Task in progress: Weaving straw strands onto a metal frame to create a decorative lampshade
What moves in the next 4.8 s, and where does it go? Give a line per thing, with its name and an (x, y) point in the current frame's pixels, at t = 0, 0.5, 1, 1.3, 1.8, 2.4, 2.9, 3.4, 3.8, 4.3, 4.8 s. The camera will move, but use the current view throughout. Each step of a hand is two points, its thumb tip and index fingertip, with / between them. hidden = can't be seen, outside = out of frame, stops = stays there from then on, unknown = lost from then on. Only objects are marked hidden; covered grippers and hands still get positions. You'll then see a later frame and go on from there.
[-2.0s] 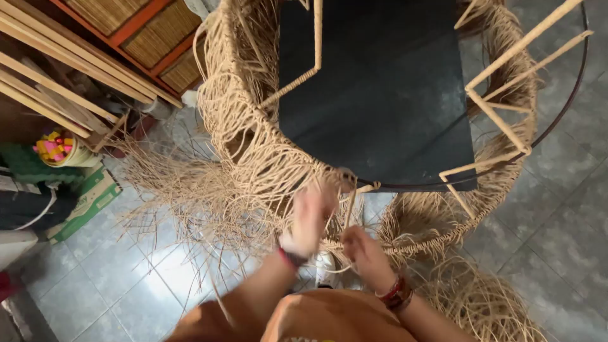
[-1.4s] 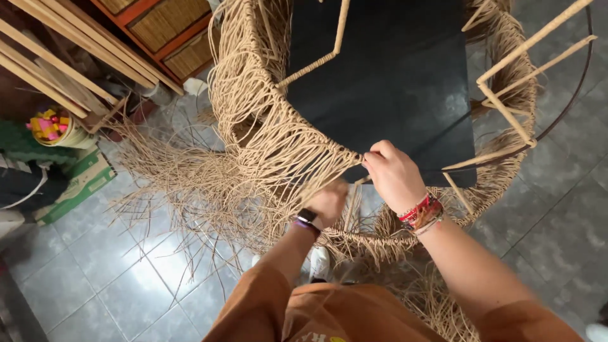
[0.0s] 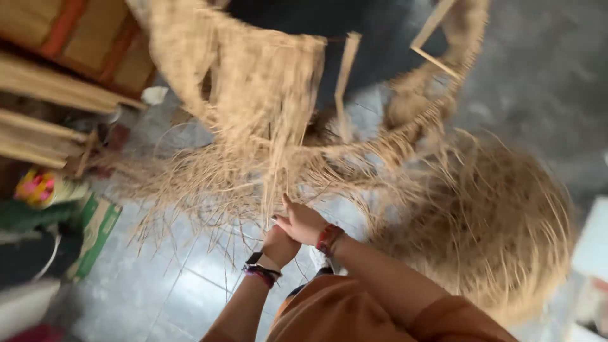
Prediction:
long straw strand: hidden hidden (519, 280) outside outside outside outside outside outside outside outside
left hand: (302, 226)/(303, 219) (472, 269)/(484, 263) (485, 299)/(484, 307) (589, 316)/(605, 325) outside outside outside outside outside outside outside
right hand: (273, 222)/(282, 196) (463, 287)/(469, 269) (541, 273)/(527, 274) outside outside outside outside outside outside outside outside

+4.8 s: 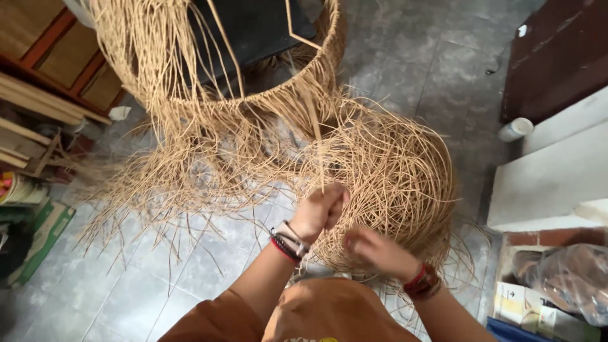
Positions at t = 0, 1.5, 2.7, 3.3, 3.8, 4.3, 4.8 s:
long straw strand: (328, 185) (309, 195) (229, 173) (226, 157) (200, 159) (201, 126) (209, 78)
left hand: (338, 186)/(350, 200) (315, 203)/(323, 218) (200, 144)/(219, 149) (199, 164)/(185, 128) (198, 184)/(187, 141) (207, 146)/(194, 106) (205, 83)/(208, 93)
right hand: (346, 247)/(343, 233) (312, 196)/(293, 187) (261, 187)/(255, 199) (241, 170)/(238, 174) (218, 171)/(223, 175) (209, 137)/(216, 142) (211, 74)/(205, 74)

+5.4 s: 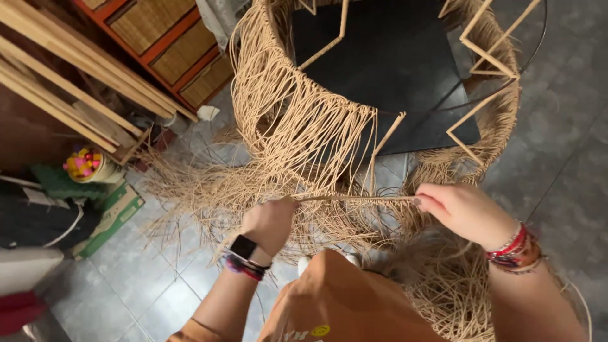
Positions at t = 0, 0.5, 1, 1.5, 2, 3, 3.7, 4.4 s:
long straw strand: (356, 198) (370, 181) (391, 173) (382, 170) (386, 93) (384, 138) (393, 131) (382, 139)
left hand: (301, 209)/(289, 221) (320, 200)/(311, 206) (345, 185)/(352, 179) (326, 183)/(331, 177) (412, 163)/(427, 157) (390, 158)/(389, 148) (385, 122)/(382, 117) (371, 150)/(374, 144)
right hand: (420, 203)/(415, 194) (418, 180)/(408, 176) (443, 169)/(422, 162) (448, 171)/(436, 169) (414, 89)/(398, 95) (405, 148)/(389, 137) (402, 133)/(402, 129) (399, 141)/(400, 143)

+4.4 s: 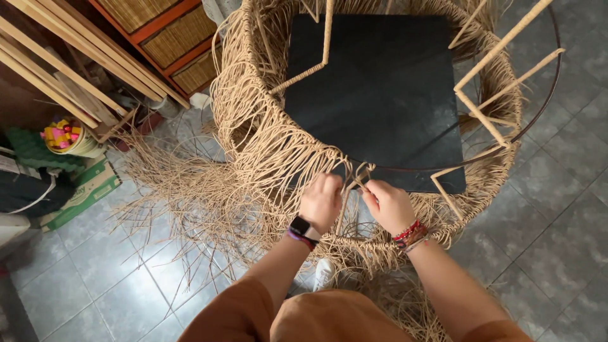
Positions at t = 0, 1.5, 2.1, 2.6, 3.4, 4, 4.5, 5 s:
long straw strand: (350, 182) (352, 185) (354, 181) (357, 187) (355, 190) (355, 201) (356, 196) (359, 213)
left hand: (338, 191)/(340, 186) (348, 192)/(352, 184) (355, 195)/(352, 193) (354, 196)/(353, 197) (354, 208)/(358, 203) (366, 242)/(370, 243) (364, 201)/(370, 202) (369, 249)/(367, 261)
right hand: (365, 190)/(367, 192) (361, 194)/(356, 189) (362, 191)/(358, 186) (363, 191)/(361, 188) (365, 186)/(359, 184) stops

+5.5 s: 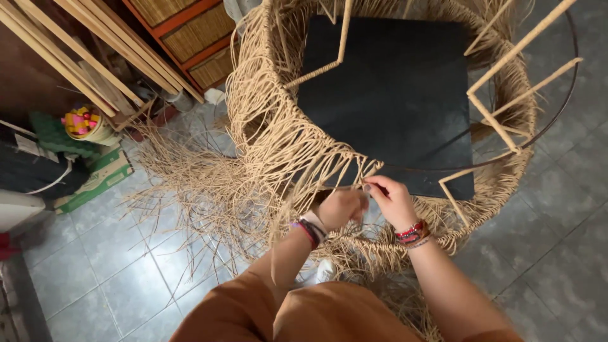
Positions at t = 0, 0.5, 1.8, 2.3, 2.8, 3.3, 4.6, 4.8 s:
long straw strand: (359, 192) (349, 231) (360, 188) (358, 186) (343, 192) (358, 179) (362, 169) (365, 165)
left hand: (360, 200)/(366, 206) (365, 251)/(364, 266) (353, 197)/(364, 197) (355, 205)/(371, 203) (325, 242)/(321, 248) (360, 162)/(356, 158) (341, 112)/(347, 129) (338, 97)/(342, 116)

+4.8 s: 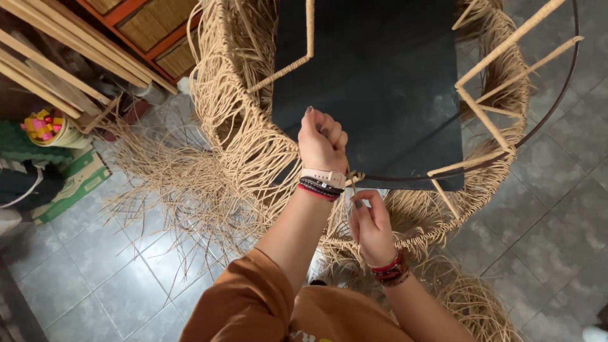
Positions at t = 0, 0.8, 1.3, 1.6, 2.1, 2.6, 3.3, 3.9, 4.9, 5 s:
long straw strand: (347, 181) (339, 206) (341, 191) (316, 195) (296, 205) hidden hidden hidden hidden hidden
left hand: (311, 106)/(317, 129) (325, 193)/(345, 201) (346, 203)/(338, 222) (300, 216)/(311, 226) (263, 226)/(286, 251) (292, 153)/(285, 141) (287, 189)/(285, 186) (325, 172)/(320, 182) (293, 185)/(289, 187) (251, 188)/(252, 187)
right hand: (360, 203)/(357, 199) (346, 224)/(336, 232) (366, 184)/(368, 169) (348, 170)/(348, 168) (339, 166)/(341, 165) stops

